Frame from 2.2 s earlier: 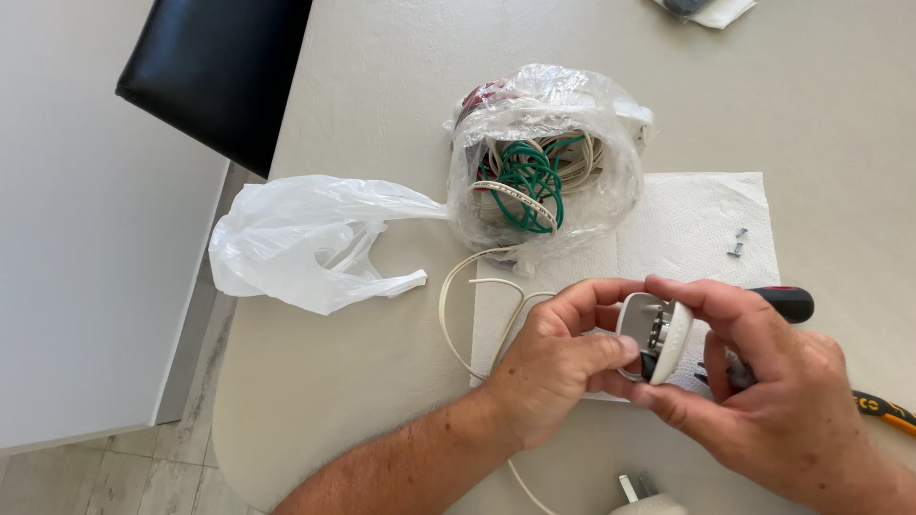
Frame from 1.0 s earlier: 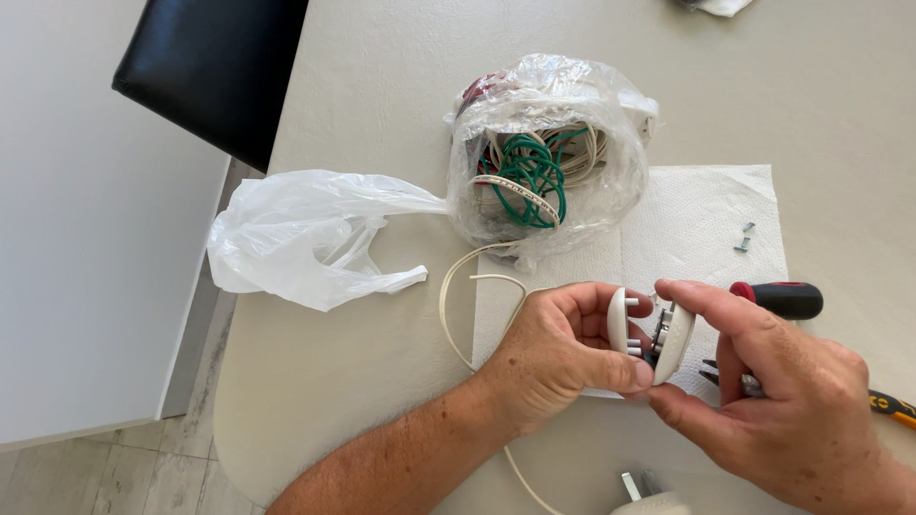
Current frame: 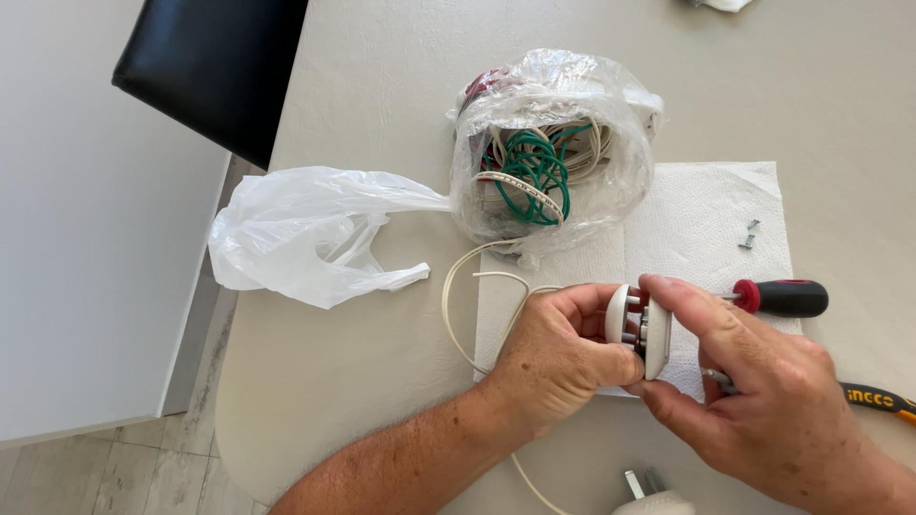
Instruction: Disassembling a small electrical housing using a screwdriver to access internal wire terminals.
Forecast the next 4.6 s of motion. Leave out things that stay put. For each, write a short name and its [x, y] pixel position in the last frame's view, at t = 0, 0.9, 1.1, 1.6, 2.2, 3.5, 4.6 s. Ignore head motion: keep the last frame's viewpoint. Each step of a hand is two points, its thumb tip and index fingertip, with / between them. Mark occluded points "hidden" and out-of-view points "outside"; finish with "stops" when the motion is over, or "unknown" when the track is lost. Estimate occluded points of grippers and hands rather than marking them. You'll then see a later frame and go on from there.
white socket housing half with black terminal block: [654, 336] [657, 325] [646, 319] [629, 312] [631, 323] [611, 304] [612, 306]
white housing cover with ring opening: [618, 316] [587, 309] [580, 305] [570, 302] [576, 315] [554, 288] [557, 290]
slim gray tester screwdriver: [723, 379] [757, 338] [763, 342] [715, 381] [695, 389] [683, 340] [679, 337]
left hand: [638, 369]/[657, 307] [650, 332]/[637, 300] [643, 326]/[626, 309] [642, 320]/[604, 311] [643, 334]/[603, 331] [631, 315]/[602, 274] [624, 311]/[614, 275]
right hand: [649, 375]/[657, 286] [692, 363]/[656, 284] [681, 357]/[672, 294] [655, 344]/[671, 311] [653, 353]/[681, 337] [694, 355]/[680, 328] [688, 351]/[679, 328]

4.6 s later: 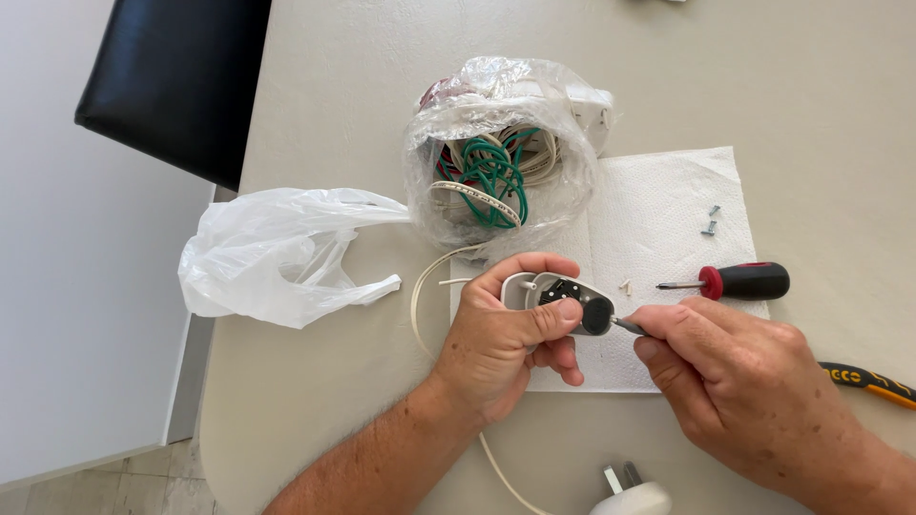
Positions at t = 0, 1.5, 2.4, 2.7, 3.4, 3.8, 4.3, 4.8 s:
white socket housing half with black terminal block: [571, 303] [577, 305] [589, 305] [576, 298] [617, 335] [619, 347] [642, 363] [638, 366]
white housing cover with ring opening: [517, 292] [531, 306] [548, 323] [523, 309] [556, 341] [566, 351] [580, 387] [581, 385]
slim gray tester screwdriver: [638, 329] [632, 323] [629, 319] [644, 308] [706, 364] [712, 377] [721, 338] [724, 350]
left hand: [581, 308]/[573, 272] [597, 318]/[588, 281] [594, 313]/[588, 283] [587, 316]/[566, 271] [630, 363]/[609, 329] [645, 384]/[609, 335] [652, 382]/[628, 364] [650, 383]/[625, 373]
right hand: [648, 342]/[638, 320] [651, 335]/[638, 319] [645, 334]/[639, 315] [667, 313]/[647, 298] [639, 352]/[647, 310] [657, 360]/[652, 315] [655, 359]/[652, 351] [647, 363]/[645, 360]

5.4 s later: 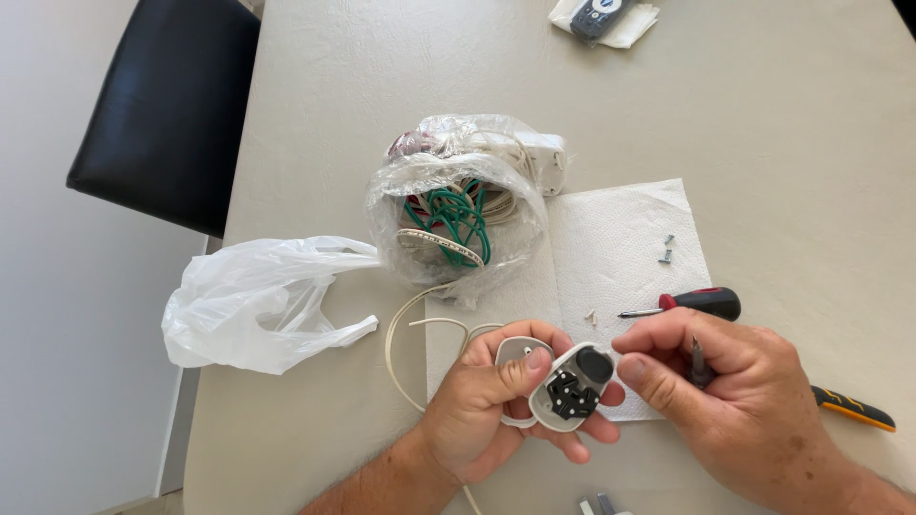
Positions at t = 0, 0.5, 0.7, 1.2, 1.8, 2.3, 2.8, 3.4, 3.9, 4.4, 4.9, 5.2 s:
white socket housing half with black terminal block: [572, 386] [560, 401] [561, 395] [570, 353] [557, 370] [520, 345] [523, 350] [537, 370] [522, 348] [512, 338] stops
white housing cover with ring opening: [520, 375] [513, 407] [520, 384] [516, 359] [518, 376] [497, 378] [501, 383] [507, 384] [497, 372] [489, 364] [484, 348] [483, 347]
slim gray tester screwdriver: [698, 365] [653, 402] [658, 400] [676, 392] [655, 437] [595, 376] [580, 387] [578, 405] [581, 382] [576, 374] [594, 384] [582, 388]
left hand: [550, 354]/[568, 362] [558, 342]/[573, 375] [540, 318]/[575, 374] [556, 376]/[588, 322] [536, 353]/[576, 369] [497, 294]/[545, 316] [506, 303]/[536, 322] [536, 318]/[544, 338] [499, 298]/[521, 316] [479, 298]/[513, 304] [508, 306]/[520, 309] [503, 303]/[514, 304]
right hand: [627, 365]/[625, 360] [577, 434]/[570, 374] [582, 428]/[589, 378] [593, 392]/[614, 368] [573, 414]/[592, 378] [612, 407]/[588, 366] [599, 403]/[567, 377] [598, 410]/[565, 427] [599, 400]/[574, 387] [593, 392]/[571, 379] [616, 404]/[594, 386] [592, 413]/[562, 401]

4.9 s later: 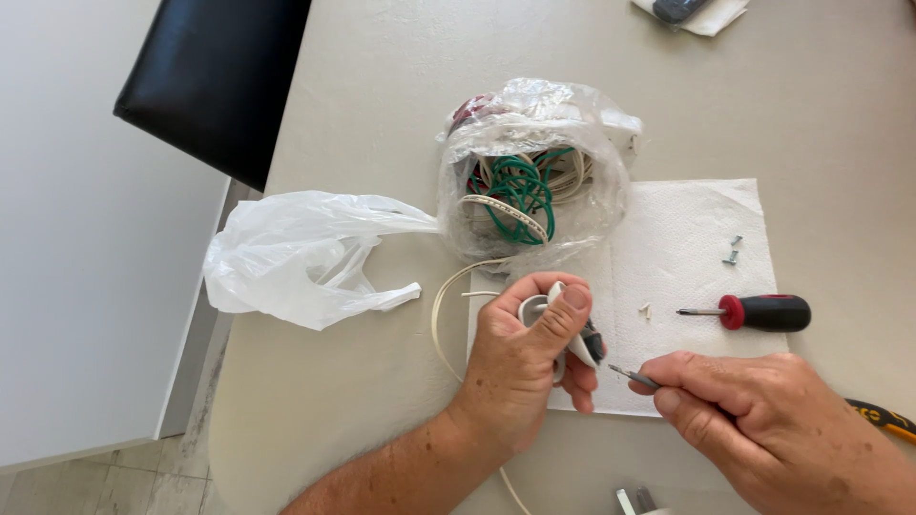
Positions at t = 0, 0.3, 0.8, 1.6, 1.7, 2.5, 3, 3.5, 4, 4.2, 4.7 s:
white socket housing half with black terminal block: [580, 330] [581, 324] [577, 312] [582, 321] [586, 322] [595, 326] [601, 318] [598, 314] [588, 313] [580, 310] [555, 292]
white housing cover with ring opening: [544, 329] [543, 328] [534, 326] [551, 328] [555, 329] [561, 332] [562, 325] [567, 355] [563, 352] [558, 351] [538, 330]
slim gray tester screwdriver: [644, 381] [636, 382] [627, 374] [623, 382] [625, 382] [628, 389] [638, 386] [638, 397] [638, 383] [636, 380] [624, 388]
left hand: [580, 288]/[582, 294] [574, 285]/[577, 288] [587, 304]/[560, 286] [615, 336]/[603, 296] [627, 346]/[611, 296] [630, 361]/[631, 296] [631, 342]/[628, 276] [597, 321]/[616, 285] [589, 313]/[594, 288] [579, 301]/[588, 286] [548, 274]/[562, 276]
right hand: [668, 402]/[641, 382] [646, 408]/[610, 393] [628, 391]/[598, 404] [626, 393]/[609, 420] [630, 394]/[605, 425] [643, 407]/[604, 425] [646, 401]/[618, 430] [622, 413]/[601, 414] [638, 400]/[587, 410] [637, 390]/[587, 402] [632, 406]/[603, 427]

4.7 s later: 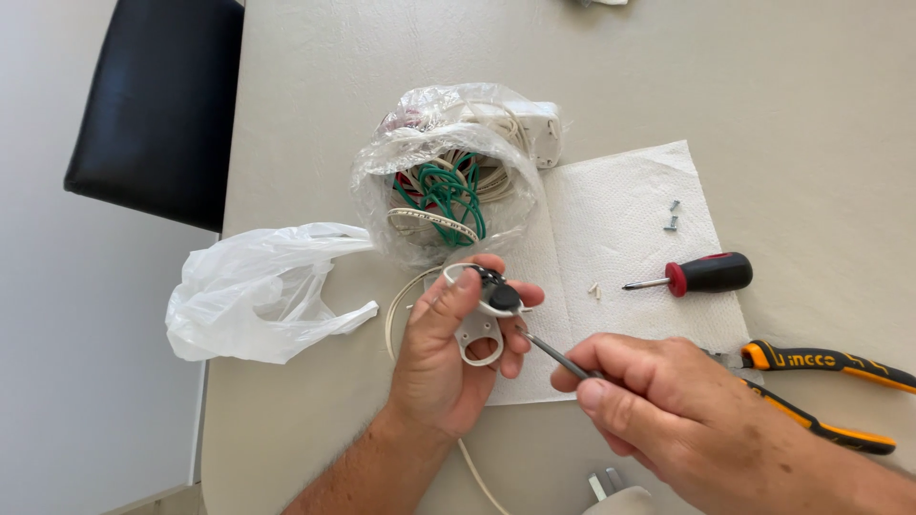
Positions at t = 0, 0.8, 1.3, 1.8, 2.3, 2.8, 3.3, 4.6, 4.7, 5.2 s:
white socket housing half with black terminal block: [488, 289] [476, 292] [481, 302] [481, 310] [500, 325] [515, 320] [523, 323] [488, 307] [485, 306] [481, 302]
white housing cover with ring opening: [477, 329] [467, 346] [469, 356] [468, 364] [476, 369] [467, 337] [470, 340] [447, 336] [445, 335] [442, 331]
slim gray tester screwdriver: [575, 370] [609, 355] [610, 357] [613, 357] [617, 356] [595, 372] [587, 381] [564, 359] stops
left hand: [474, 273]/[495, 272] [440, 267]/[517, 278] [444, 275]/[529, 288] [446, 282]/[537, 302] [470, 301]/[542, 307] [512, 342]/[536, 269] [526, 360]/[545, 271] [501, 346]/[480, 283] [499, 344]/[475, 284] [490, 336]/[472, 278]
right hand: [582, 388]/[561, 412] [606, 379]/[584, 341] [607, 380]/[585, 343] [610, 382]/[587, 347] [614, 376]/[592, 347] [617, 383]/[593, 383] [610, 390]/[601, 417] [569, 381]/[561, 382] [569, 381]/[558, 382] [563, 374]/[551, 384]

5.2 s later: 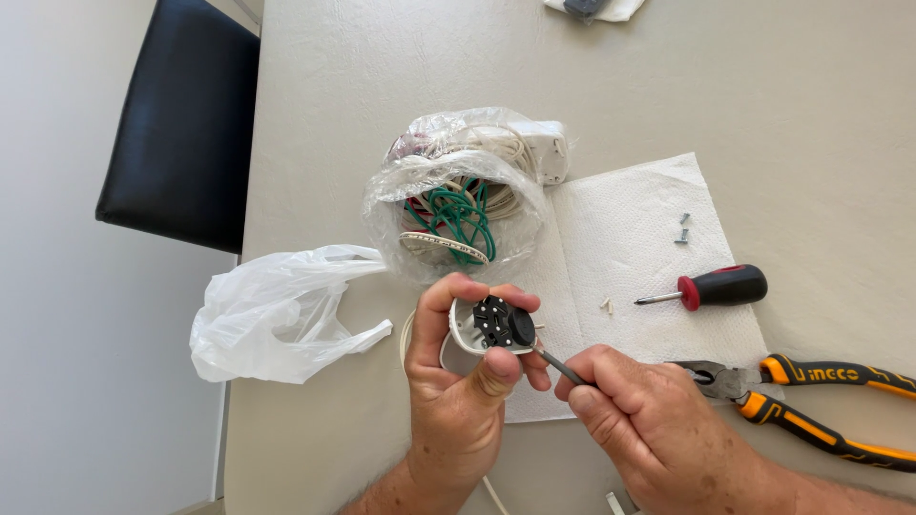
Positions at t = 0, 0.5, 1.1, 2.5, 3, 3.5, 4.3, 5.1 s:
white socket housing half with black terminal block: [494, 325] [523, 326] [512, 311] [502, 310] [516, 323] [520, 328] [574, 342] [485, 336]
white housing cover with ring opening: [457, 353] [480, 339] [477, 335] [465, 328] [463, 326] [464, 331] [501, 348] hidden
slim gray tester screwdriver: [571, 375] [579, 385] [574, 371] [577, 364] [606, 360] [628, 368] [663, 341] [631, 370]
left hand: [503, 359]/[484, 300] [516, 350]/[534, 288] [518, 334]/[513, 282] [525, 315]/[504, 285] [505, 297]/[502, 322] [520, 310]/[504, 321] [561, 338]/[551, 343] [505, 297]/[528, 308]
right hand: [578, 393]/[565, 401] [586, 398]/[591, 423] [573, 386]/[577, 400] [590, 378]/[585, 416] [612, 348]/[631, 399] [627, 351]/[613, 396] [614, 372]/[608, 355] [634, 375]/[642, 369]

